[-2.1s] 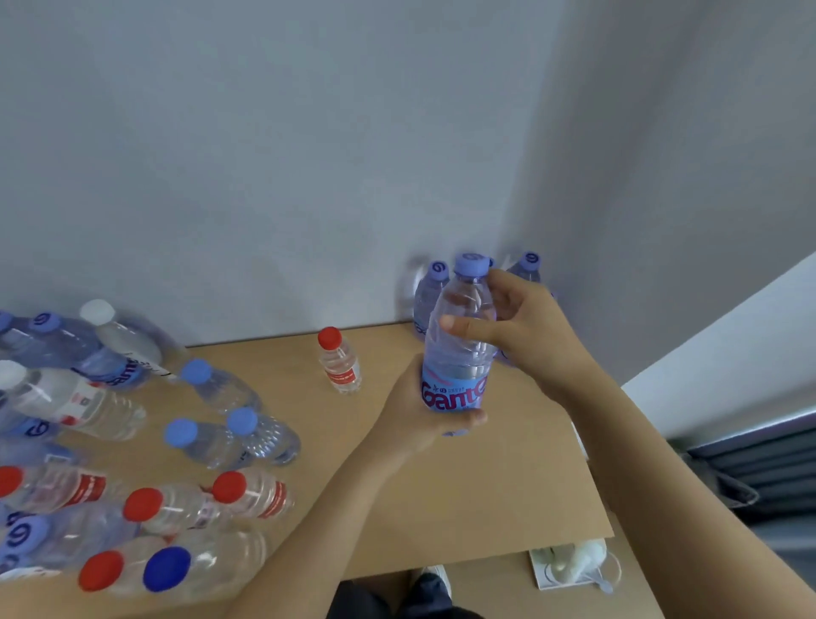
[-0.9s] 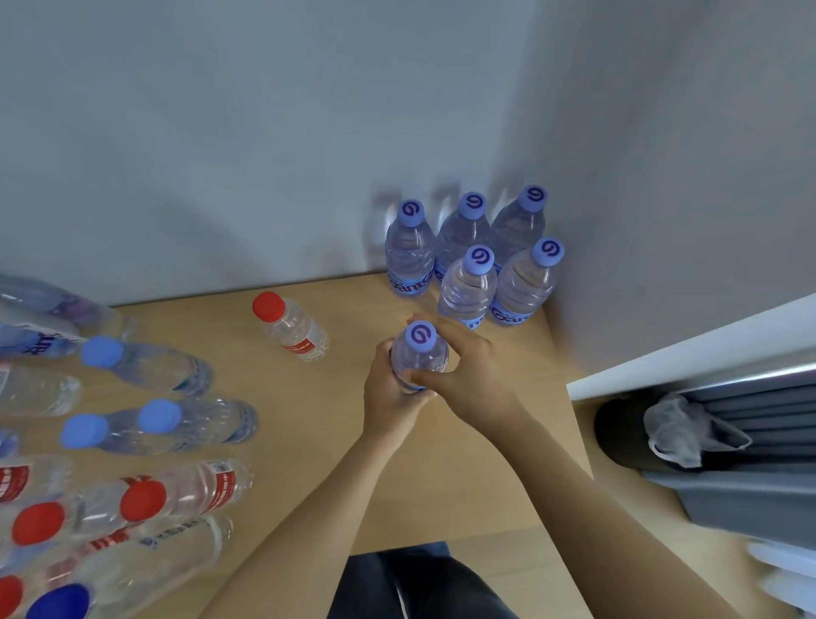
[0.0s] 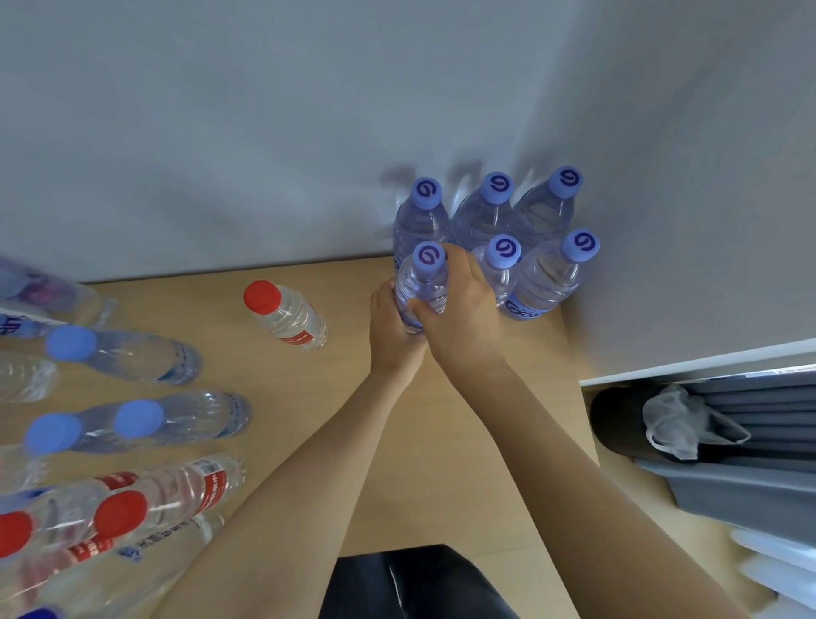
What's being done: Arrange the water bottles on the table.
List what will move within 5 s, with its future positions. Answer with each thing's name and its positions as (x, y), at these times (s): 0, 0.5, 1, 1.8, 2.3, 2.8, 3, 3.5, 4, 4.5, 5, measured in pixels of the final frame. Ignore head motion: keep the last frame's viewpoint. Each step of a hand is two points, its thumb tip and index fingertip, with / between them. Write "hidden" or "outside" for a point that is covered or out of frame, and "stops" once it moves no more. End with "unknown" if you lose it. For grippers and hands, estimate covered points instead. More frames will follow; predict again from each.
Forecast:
blue Ganten water bottle: (421, 285) (423, 307) stops
left hand: (432, 306)/(417, 294) (390, 343)/(352, 290) (116, 413)/(19, 366) outside outside outside outside outside unknown
right hand: (422, 300)/(430, 259) (414, 240)/(432, 174) (122, 304)/(124, 233) outside outside outside outside unknown

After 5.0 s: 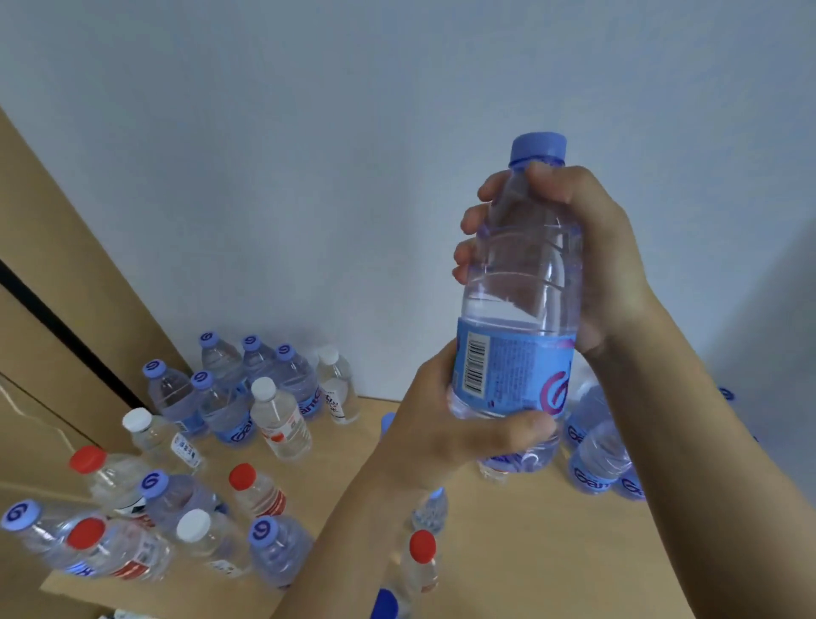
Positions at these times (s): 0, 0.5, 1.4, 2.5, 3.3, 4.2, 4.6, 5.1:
blue Ganten water bottle: (520, 306) (563, 306) (689, 347) (711, 526) (702, 552) (698, 523) stops
left hand: (547, 427)/(542, 359) (608, 413)/(586, 346) (756, 450)/(708, 378) (758, 597)/(728, 527) (727, 584)/(733, 543) (732, 560)/(699, 507) (683, 501)/(659, 452) (420, 453)/(393, 412)
right hand: (511, 179)/(481, 206) (584, 181)/(546, 212) (743, 247)/(724, 259) (755, 503)/(752, 483) (753, 548)/(761, 511) (744, 513)/(746, 467) (713, 436)/(725, 396) (452, 418)/(454, 371)

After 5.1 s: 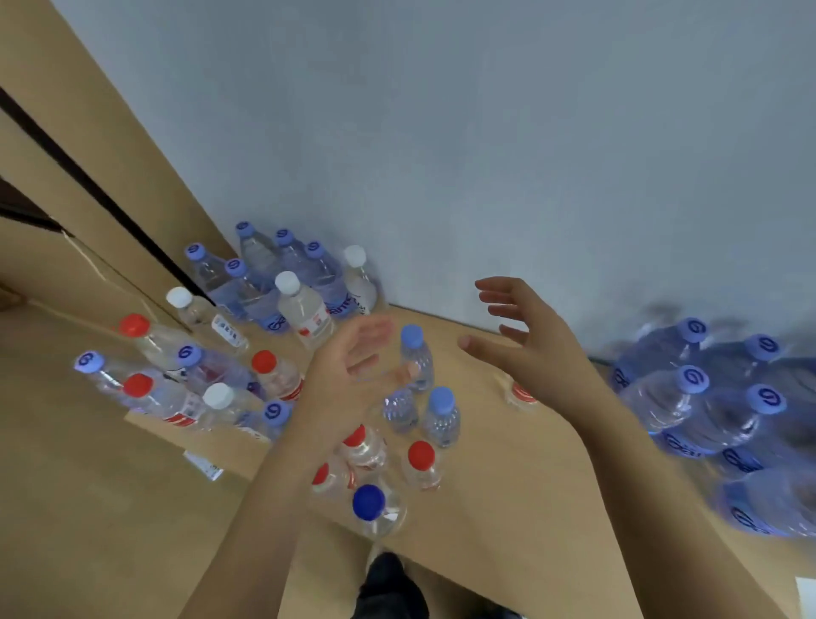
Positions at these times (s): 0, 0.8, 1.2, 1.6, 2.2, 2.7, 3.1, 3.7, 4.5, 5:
blue Ganten water bottle: (217, 373) (217, 373) (217, 373) (215, 378) (172, 277) (242, 231) (258, 226) (298, 220) (473, 231) (574, 241)
left hand: (418, 369)/(397, 321) (159, 400)/(134, 373) (143, 412)/(118, 388) (147, 414)/(123, 393) (204, 349)/(179, 302) (275, 311)/(239, 264) (289, 322)/(268, 265) (320, 324)/(307, 257) (485, 343)/(473, 271) (599, 369)/(576, 317)
right hand: (461, 337)/(474, 286) (192, 361)/(195, 317) (178, 376)/(194, 335) (196, 386)/(199, 363) (101, 249)/(123, 247) (172, 178)/(201, 169) (187, 153)/(200, 160) (243, 131)/(253, 144) (466, 100)/(463, 132) (571, 89)/(569, 124)

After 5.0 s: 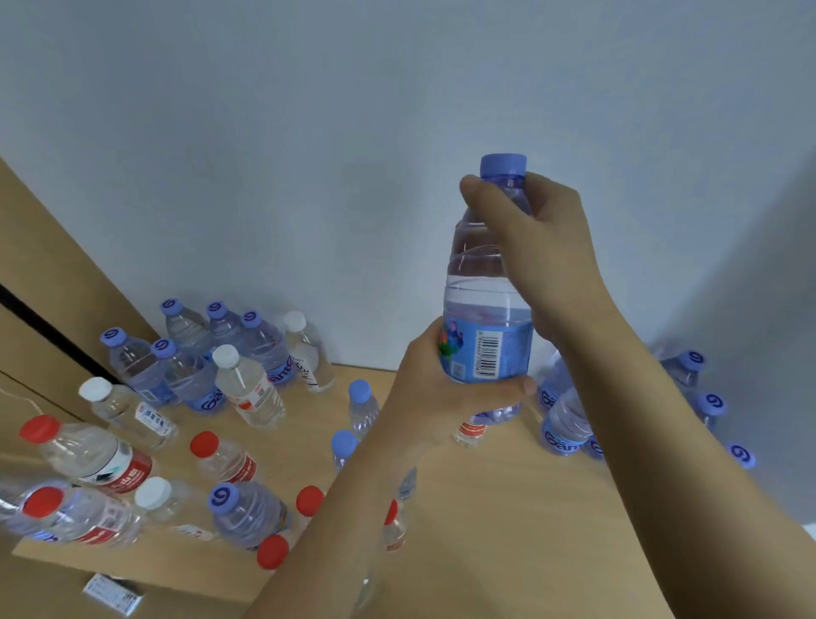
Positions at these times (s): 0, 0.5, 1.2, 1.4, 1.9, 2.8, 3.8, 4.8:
blue Ganten water bottle: (491, 291) (541, 295) (589, 310) (602, 325) (653, 375) (662, 489) (643, 493) (639, 468)
left hand: (527, 391)/(503, 351) (568, 384)/(555, 341) (612, 414)/(585, 350) (626, 422)/(598, 362) (656, 462)/(648, 422) (660, 558)/(636, 491) (632, 530)/(619, 485) (622, 507)/(590, 458)
right hand: (469, 185)/(472, 208) (542, 182)/(516, 209) (591, 194)/(591, 219) (602, 209)/(594, 241) (662, 282)/(640, 303) (662, 464)/(669, 448) (649, 497)/(657, 463) (647, 446)/(663, 412)

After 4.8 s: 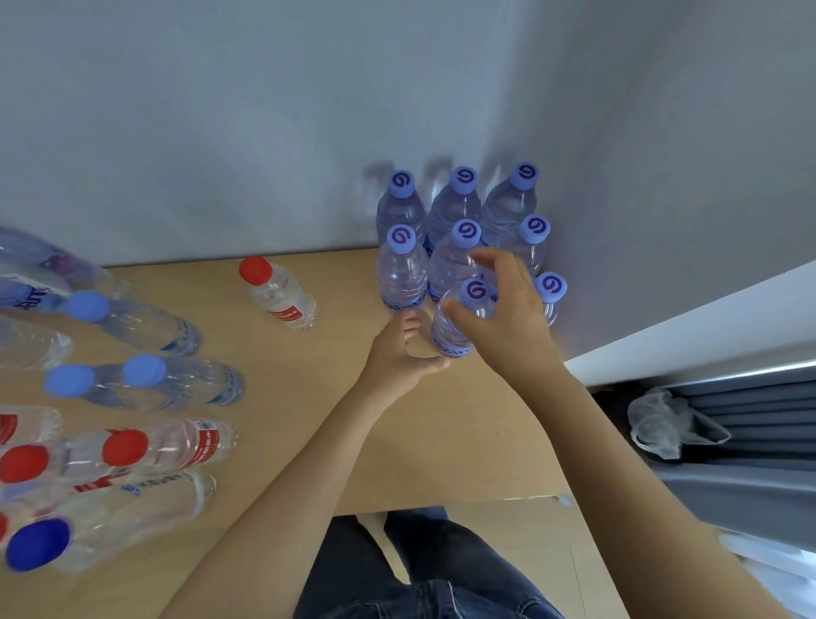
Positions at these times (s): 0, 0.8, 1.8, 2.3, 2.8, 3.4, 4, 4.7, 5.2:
left hand: (448, 361)/(423, 316) outside outside outside outside outside outside outside outside
right hand: (448, 300)/(472, 253) (67, 322)/(57, 249) outside outside outside outside outside unknown

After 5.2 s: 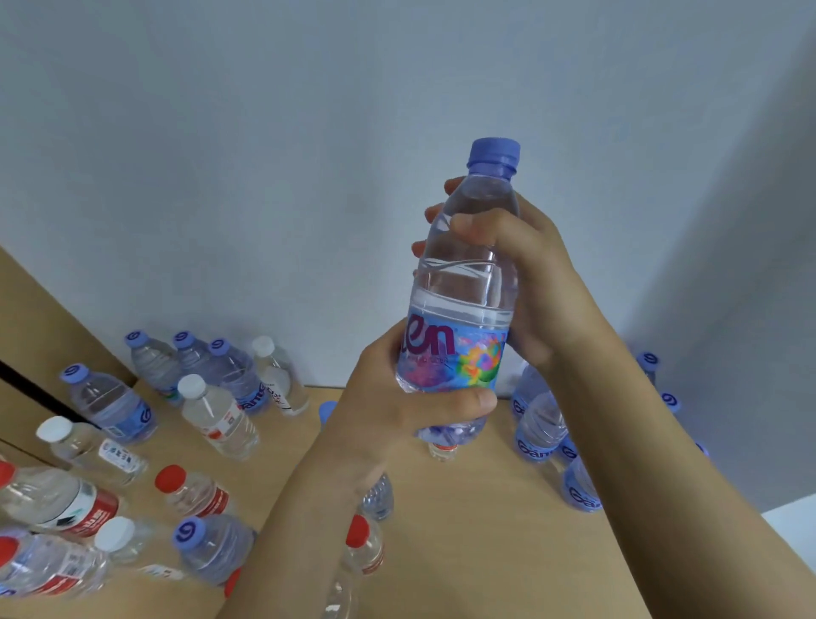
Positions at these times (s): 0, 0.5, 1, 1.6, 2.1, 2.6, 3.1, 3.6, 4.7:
blue Ganten water bottle: (462, 296) (466, 297) (465, 313) (502, 343) (590, 369) (640, 431) (618, 493) (564, 518) (550, 462)
left hand: (493, 405)/(480, 348) (498, 414)/(475, 347) (502, 430)/(487, 358) (545, 447)/(504, 377) (628, 483)/(614, 434) (664, 532)/(648, 500) (633, 575)/(614, 512) (577, 574)/(554, 521) (559, 483)/(543, 462)
right hand: (453, 226)/(445, 201) (457, 232)/(452, 195) (457, 240)/(447, 208) (493, 265)/(486, 241) (575, 290)/(577, 275) (646, 350)/(628, 353) (621, 461)/(616, 446) (565, 517)/(569, 499) (550, 465)/(563, 437)

